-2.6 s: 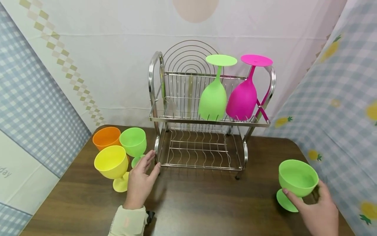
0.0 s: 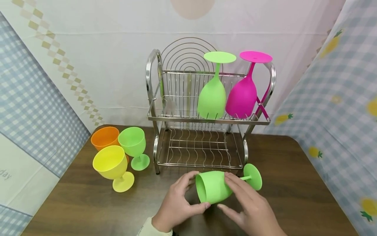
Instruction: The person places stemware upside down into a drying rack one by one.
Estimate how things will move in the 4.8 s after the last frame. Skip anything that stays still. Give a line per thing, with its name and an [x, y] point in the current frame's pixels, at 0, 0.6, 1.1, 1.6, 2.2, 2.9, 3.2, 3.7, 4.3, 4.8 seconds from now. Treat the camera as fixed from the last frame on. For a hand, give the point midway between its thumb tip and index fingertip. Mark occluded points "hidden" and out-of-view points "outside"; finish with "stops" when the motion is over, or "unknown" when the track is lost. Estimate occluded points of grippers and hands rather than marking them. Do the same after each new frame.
green plastic goblet: [219, 186] [227, 184] [231, 187] [229, 183] [226, 178] [205, 135] [196, 118] [189, 87] [180, 83] [177, 93]
left hand: [207, 187] [205, 185] [209, 188] [194, 173] [157, 155] [156, 157] stops
right hand: [224, 191] [237, 193] [236, 189] unknown

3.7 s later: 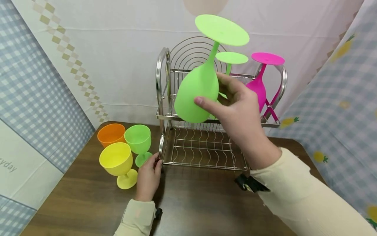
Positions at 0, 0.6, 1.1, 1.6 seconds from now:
green plastic goblet: [201, 87] [189, 83] [186, 93] [186, 92]
right hand: [203, 87] [193, 81] [189, 87] [189, 87]

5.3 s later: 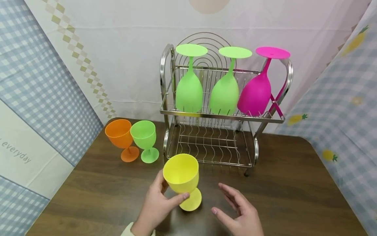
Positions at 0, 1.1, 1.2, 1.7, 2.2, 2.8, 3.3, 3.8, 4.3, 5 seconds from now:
yellow plastic goblet: [183, 178] [208, 196] [209, 197] [215, 205] [216, 202] [216, 187] [224, 195] [223, 192] [228, 177] [229, 160]
left hand: [184, 179] [204, 193] [202, 192] [206, 198] [206, 198] [201, 190] [209, 196] [202, 190] [171, 161] [168, 149]
right hand: [217, 197] [214, 201] [215, 201] [223, 206] [224, 203] [237, 194] [234, 194] [232, 189] [235, 173] [234, 154]

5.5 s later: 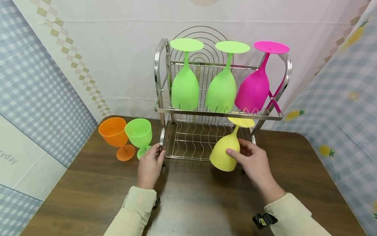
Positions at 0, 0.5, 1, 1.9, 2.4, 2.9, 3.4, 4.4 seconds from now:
yellow plastic goblet: [227, 150] [229, 142] [231, 143] [231, 145] stops
green plastic goblet: [140, 137] [140, 137] [140, 137] [140, 137] [140, 137] [140, 137] [141, 136] [135, 153]
left hand: [165, 148] [165, 149] [165, 149] [165, 149] [154, 153] [135, 147] [139, 135] [126, 146]
right hand: [232, 144] [235, 136] [236, 140] [238, 146] [238, 154] [232, 172] [224, 190] [216, 197]

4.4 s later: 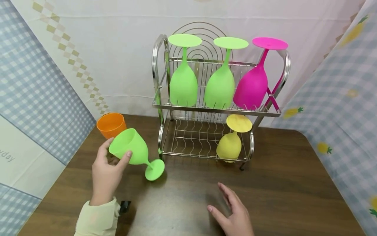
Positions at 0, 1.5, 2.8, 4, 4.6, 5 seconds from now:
green plastic goblet: [133, 150] [203, 207] hidden [206, 163] [203, 146] [203, 139]
left hand: [125, 144] [198, 185] [162, 147] stops
right hand: [215, 194] [217, 229] unknown

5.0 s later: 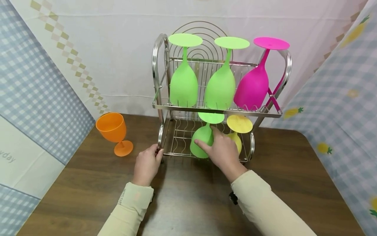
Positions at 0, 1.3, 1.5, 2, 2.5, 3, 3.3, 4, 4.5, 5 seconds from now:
orange plastic goblet: [114, 132] [114, 132] [114, 132] [114, 132] [114, 132] [114, 132] [114, 132] [114, 130] [115, 132] [131, 153]
left hand: [163, 150] [163, 150] [163, 151] [163, 151] [159, 152] [142, 157] [120, 152] [109, 128] [112, 126] [128, 139]
right hand: [205, 133] [208, 136] [209, 137] [213, 145] [216, 159] [218, 175] [218, 181] [217, 192] [216, 195] [215, 196]

